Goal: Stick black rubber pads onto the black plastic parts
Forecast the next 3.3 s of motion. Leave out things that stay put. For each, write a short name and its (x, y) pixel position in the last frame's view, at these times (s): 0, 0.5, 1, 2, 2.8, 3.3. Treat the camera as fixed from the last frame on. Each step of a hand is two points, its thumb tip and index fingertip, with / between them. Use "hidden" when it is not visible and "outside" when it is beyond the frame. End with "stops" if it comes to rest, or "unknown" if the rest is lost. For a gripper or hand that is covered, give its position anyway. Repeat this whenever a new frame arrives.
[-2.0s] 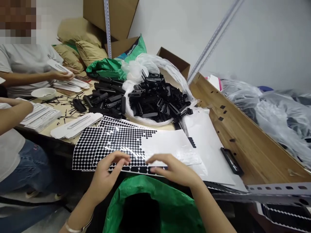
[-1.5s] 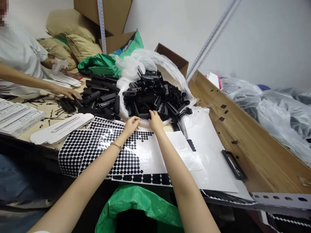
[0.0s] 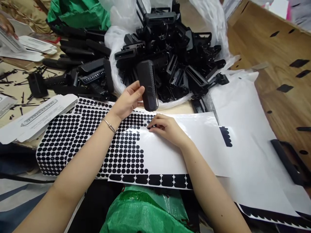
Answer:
black plastic part with textured face: (148, 85) (159, 108) (160, 108) (161, 109) (166, 123) (163, 124)
small round black rubber pad: (148, 127) (165, 108) (164, 109) (163, 111) hidden hidden
left hand: (146, 84)/(147, 84) (160, 107)/(160, 105) (161, 108)/(160, 106) (161, 109)/(162, 107) (162, 121)/(165, 118) (160, 120)/(164, 117)
right hand: (149, 129)/(147, 130) (169, 106)/(166, 109) (165, 108)/(163, 111) (163, 110)/(165, 114) (228, 131)/(222, 128) (234, 143)/(234, 146)

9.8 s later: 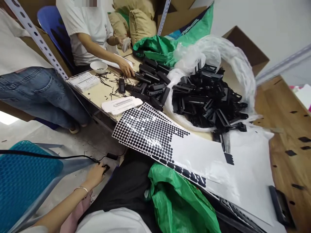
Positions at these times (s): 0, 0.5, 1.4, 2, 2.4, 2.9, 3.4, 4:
black plastic part with textured face: (105, 168) (155, 155) (192, 125) (183, 126) stops
oblong black rubber pad: hidden hidden (208, 129) (190, 133) (189, 134) (187, 134) stops
left hand: (102, 175)/(106, 173) (160, 148)/(166, 143) (204, 121)/(205, 117) (189, 126)/(186, 124) stops

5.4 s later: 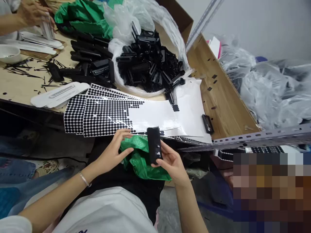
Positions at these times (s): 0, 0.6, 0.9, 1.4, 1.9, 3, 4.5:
black plastic part with textured face: (154, 145) (140, 160) (134, 160) hidden hidden hidden hidden
black plastic part with slot: (166, 77) (166, 77) (166, 77) (166, 77) (166, 77) (181, 69) (118, 129)
green woven sack: (144, 159) (149, 156) (144, 157) (147, 162) (150, 161) (149, 151) (149, 151)
left hand: (132, 148)/(132, 138) (126, 153)/(126, 154) (116, 159)/(112, 166) (116, 146)/(113, 141) (115, 147)/(117, 140) unknown
right hand: (154, 159)/(155, 137) (140, 170)/(143, 152) (148, 165)/(136, 155) (146, 181)/(140, 178) (160, 182)/(153, 172) (175, 81)/(180, 76) (124, 127)/(124, 130)

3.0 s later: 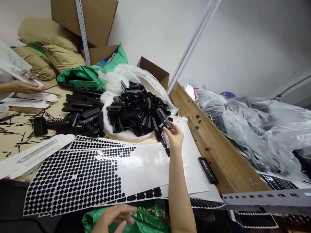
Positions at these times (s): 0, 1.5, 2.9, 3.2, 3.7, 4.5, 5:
black plastic part with slot: (164, 118) (93, 209) (92, 197) (84, 183) (88, 232) (93, 226) outside
oblong black rubber pad: hidden (163, 170) (167, 156) (167, 152) (111, 208) (123, 205) outside
right hand: (160, 129)/(164, 123) (98, 216)/(98, 218) (168, 158)/(167, 154) (166, 157)/(163, 156) (115, 199)/(116, 198) (123, 199)/(123, 203) (98, 222)/(96, 228)

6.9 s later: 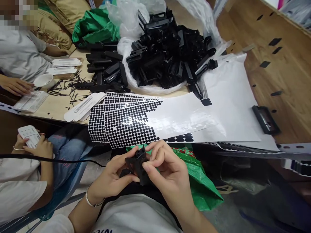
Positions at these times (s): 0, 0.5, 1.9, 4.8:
green woven sack: (190, 178) (190, 178) (170, 173) (167, 208)
left hand: (134, 176)/(134, 149) (135, 176)/(140, 143) (149, 173)/(155, 179) (144, 208)/(141, 204)
right hand: (144, 160)/(153, 172) (139, 149)/(134, 139) (170, 140)/(160, 139) outside

